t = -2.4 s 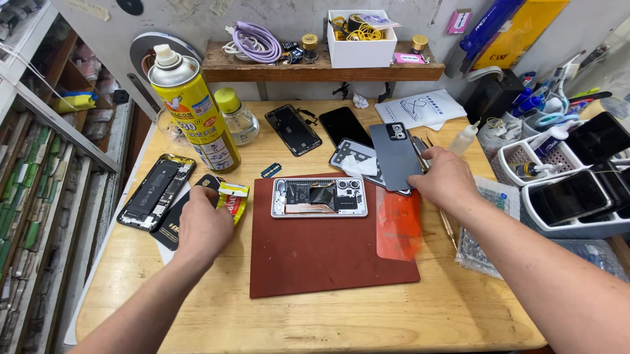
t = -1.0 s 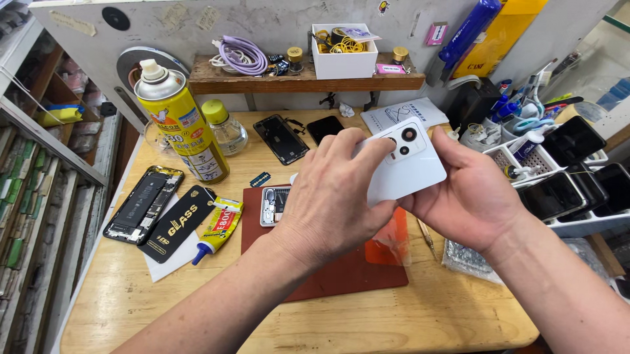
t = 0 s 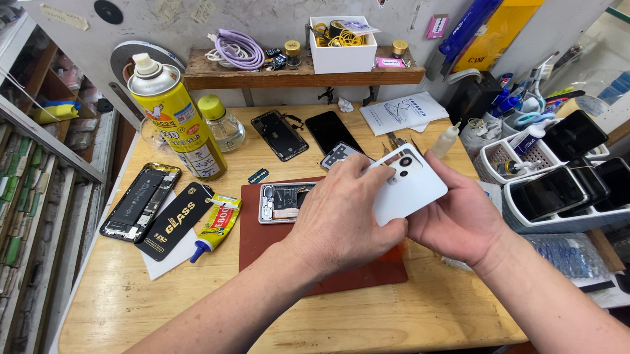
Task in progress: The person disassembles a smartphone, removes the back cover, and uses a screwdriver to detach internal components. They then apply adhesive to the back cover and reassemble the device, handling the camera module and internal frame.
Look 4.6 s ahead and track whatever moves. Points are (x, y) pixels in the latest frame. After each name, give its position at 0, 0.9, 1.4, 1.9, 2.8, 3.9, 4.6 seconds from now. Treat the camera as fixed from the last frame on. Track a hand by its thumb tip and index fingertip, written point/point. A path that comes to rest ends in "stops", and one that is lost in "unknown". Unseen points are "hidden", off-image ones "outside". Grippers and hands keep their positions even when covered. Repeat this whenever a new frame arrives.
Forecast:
blue-gray phone back cover: (402, 189) (366, 223) (372, 232) (374, 235) (374, 234) (344, 233) (327, 236)
camera lens module: (402, 164) (365, 206) (369, 214) (372, 216) (373, 215) (366, 198) (352, 202)
white phone back cover: (340, 155) (340, 155) (340, 155) (340, 155) (340, 155) (340, 155) (362, 174)
left hand: (393, 225)/(384, 173) (369, 253)/(343, 196) (371, 267)/(349, 216) (372, 271)/(349, 214) (373, 273)/(353, 217) (345, 195)/(370, 216) (319, 196)/(356, 215)
right hand: (429, 159)/(399, 159) (389, 192)/(365, 194) (389, 200)/(366, 199) (391, 205)/(366, 204) (393, 203)/(369, 201) (385, 199)/(373, 206) (387, 209)/(399, 180)

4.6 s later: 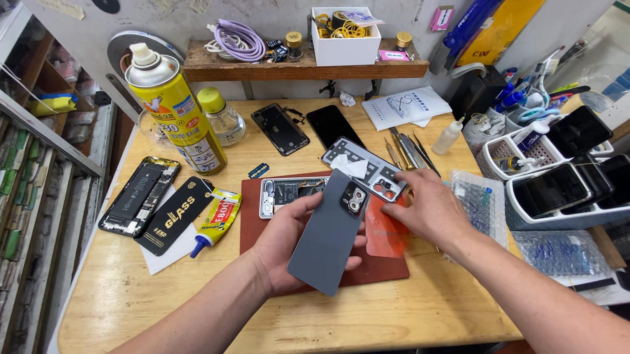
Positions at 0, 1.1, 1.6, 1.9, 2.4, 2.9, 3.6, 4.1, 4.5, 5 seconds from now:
blue-gray phone back cover: (329, 233) (328, 246) (328, 243) (329, 244) (333, 229) (329, 232) (327, 237) (341, 232) (366, 204) (343, 229)
camera lens module: (354, 199) (359, 215) (360, 212) (361, 212) (361, 191) (368, 196) (369, 204) (374, 200) (375, 196) (376, 189)
white phone back cover: (364, 170) (362, 161) (385, 144) (377, 150) (372, 153) stops
left hand: (321, 193)/(358, 212) (322, 204)/(358, 223) (321, 202)/(359, 224) (322, 202)/(359, 222) (321, 188)/(365, 203) (328, 189)/(358, 211) (332, 196)/(353, 217) (361, 213)/(346, 192) (379, 228)/(346, 168) (336, 185)/(377, 208)
right hand: (389, 206)/(401, 177) (394, 189)/(396, 183) (429, 140)/(423, 146) (418, 154)/(415, 159) (397, 169)/(403, 153) (363, 217)/(364, 173) (362, 223)/(365, 185) (369, 216)/(373, 180) (376, 216)/(384, 176) (367, 210)/(377, 170)

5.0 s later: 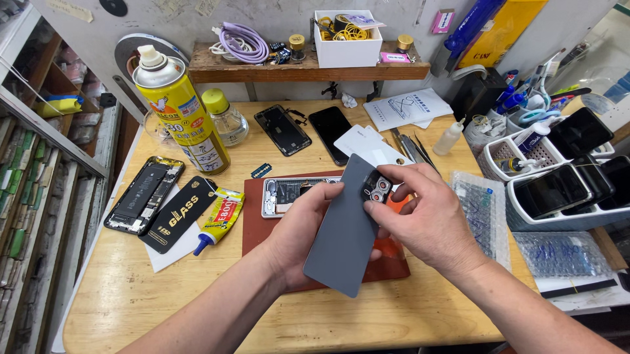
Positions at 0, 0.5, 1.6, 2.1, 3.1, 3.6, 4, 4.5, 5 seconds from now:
blue-gray phone back cover: (345, 227) (344, 224) (360, 234) (351, 233) (358, 231) (358, 230) (354, 234) (362, 233) (362, 240)
camera lens module: (378, 189) (372, 180) (362, 177) (361, 179) (360, 181) (356, 186) (354, 193) (357, 188) (359, 193)
left hand: (339, 184)/(379, 207) (358, 192)/(369, 195) (362, 191)/(366, 185) (359, 191)/(364, 187) (349, 167)/(363, 172) (344, 169)/(368, 177) (348, 171)/(363, 179) (353, 189)/(364, 183) (363, 205)/(361, 193)
right hand: (369, 209)/(379, 170) (370, 202)/(376, 162) (373, 199)/(372, 186) (369, 200)/(372, 188) (367, 185)/(363, 162) (360, 193)/(363, 175) (361, 192)/(361, 186) (370, 195)/(366, 182) (373, 200)/(374, 185)

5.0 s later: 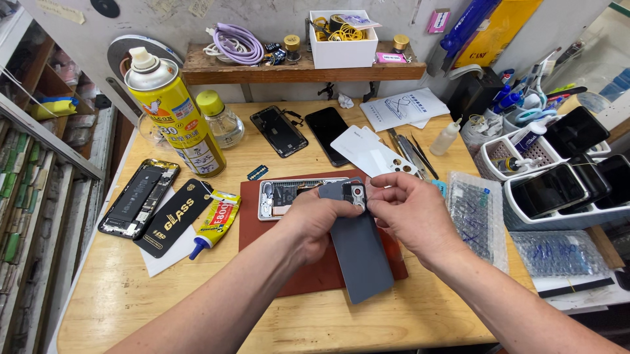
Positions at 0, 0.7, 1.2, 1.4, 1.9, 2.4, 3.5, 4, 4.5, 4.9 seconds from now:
blue-gray phone back cover: (358, 242) (355, 255) (352, 249) (348, 246) (349, 240) (337, 209) (301, 156) (292, 209) stops
camera lens module: (355, 195) (355, 205) (346, 200) (346, 198) (352, 191) (353, 163) (305, 160) (286, 162) (274, 158) (274, 161)
left hand: (359, 207)/(357, 195) (362, 220)/(357, 210) (355, 213)/(350, 205) (355, 211)/(351, 202) (359, 204)/(357, 194) (352, 174)/(346, 163) (310, 163)/(302, 156) (293, 174)/(290, 170) (281, 168)/(281, 168) (283, 169)/(284, 167)
right hand: (369, 201)/(370, 187) (366, 215)/(367, 191) (365, 204)/(363, 182) (363, 205)/(364, 180) (366, 200)/(366, 175) (362, 176)/(368, 153) (309, 167)/(311, 148) (351, 179)/(346, 166) (420, 207)/(415, 203) (424, 218)/(436, 208)

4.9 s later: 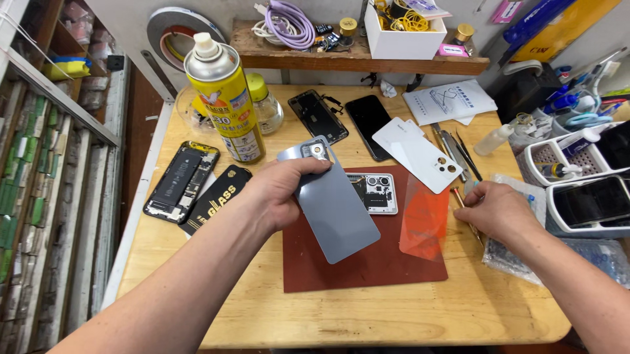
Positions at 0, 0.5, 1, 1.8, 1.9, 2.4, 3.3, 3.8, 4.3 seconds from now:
blue-gray phone back cover: (331, 202) (338, 214) (318, 220) (309, 241) (307, 237) (307, 205) (402, 222) (392, 226) (350, 250)
camera lens module: (316, 151) (312, 160) (291, 167) (284, 191) (284, 186) (284, 160) (376, 158) (395, 171) (415, 166)
dark red work mat: (362, 233) (362, 233) (363, 239) (365, 228) (364, 225) (360, 197) stops
left hand: (326, 161)/(325, 158) (320, 168)/(323, 166) (301, 174)/(305, 173) (294, 200)/(288, 198) (295, 195)/(291, 194) (294, 169)/(290, 170) (374, 162)/(381, 162) (373, 183)/(386, 182) (367, 214)/(370, 199)
right hand: (458, 215)/(471, 206) (430, 200)/(436, 185) (370, 294)/(376, 221) (369, 287)/(381, 236) (369, 280)/(383, 229) (365, 251)/(377, 198) (386, 187)/(390, 145) (404, 183)/(398, 173) (423, 174)/(417, 181)

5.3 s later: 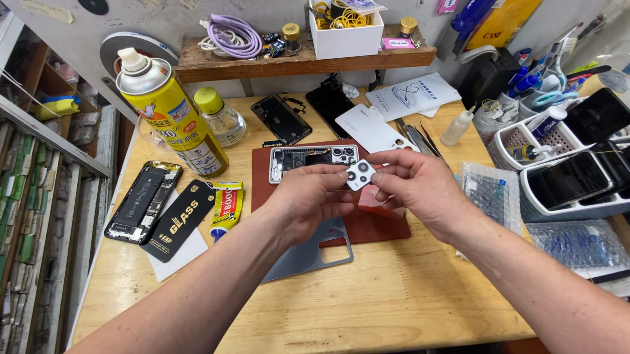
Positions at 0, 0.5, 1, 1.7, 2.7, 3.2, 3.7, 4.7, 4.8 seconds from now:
camera lens module: (359, 175) (355, 187) (369, 200) (368, 216) (368, 216) (368, 216) (368, 216) hidden hidden
white phone back cover: (373, 131) (373, 131) (377, 135) (379, 135) (436, 105) (447, 117) (409, 140) (411, 178) (417, 163)
left hand: (344, 174)/(351, 174) (340, 182)/(345, 178) (358, 194)/(361, 192) (340, 193)/(345, 188) (413, 142)/(432, 101) (405, 88)/(412, 85) (362, 105)/(367, 103) (389, 136)/(389, 125) (393, 122)/(395, 109)
right hand: (377, 176)/(368, 163) (372, 189)/(367, 171) (404, 160)/(415, 142) (405, 150)/(412, 147) (461, 113)/(455, 118) (452, 100)/(450, 76) (440, 113)/(426, 123) (415, 134)/(399, 129) (422, 118)/(405, 115)

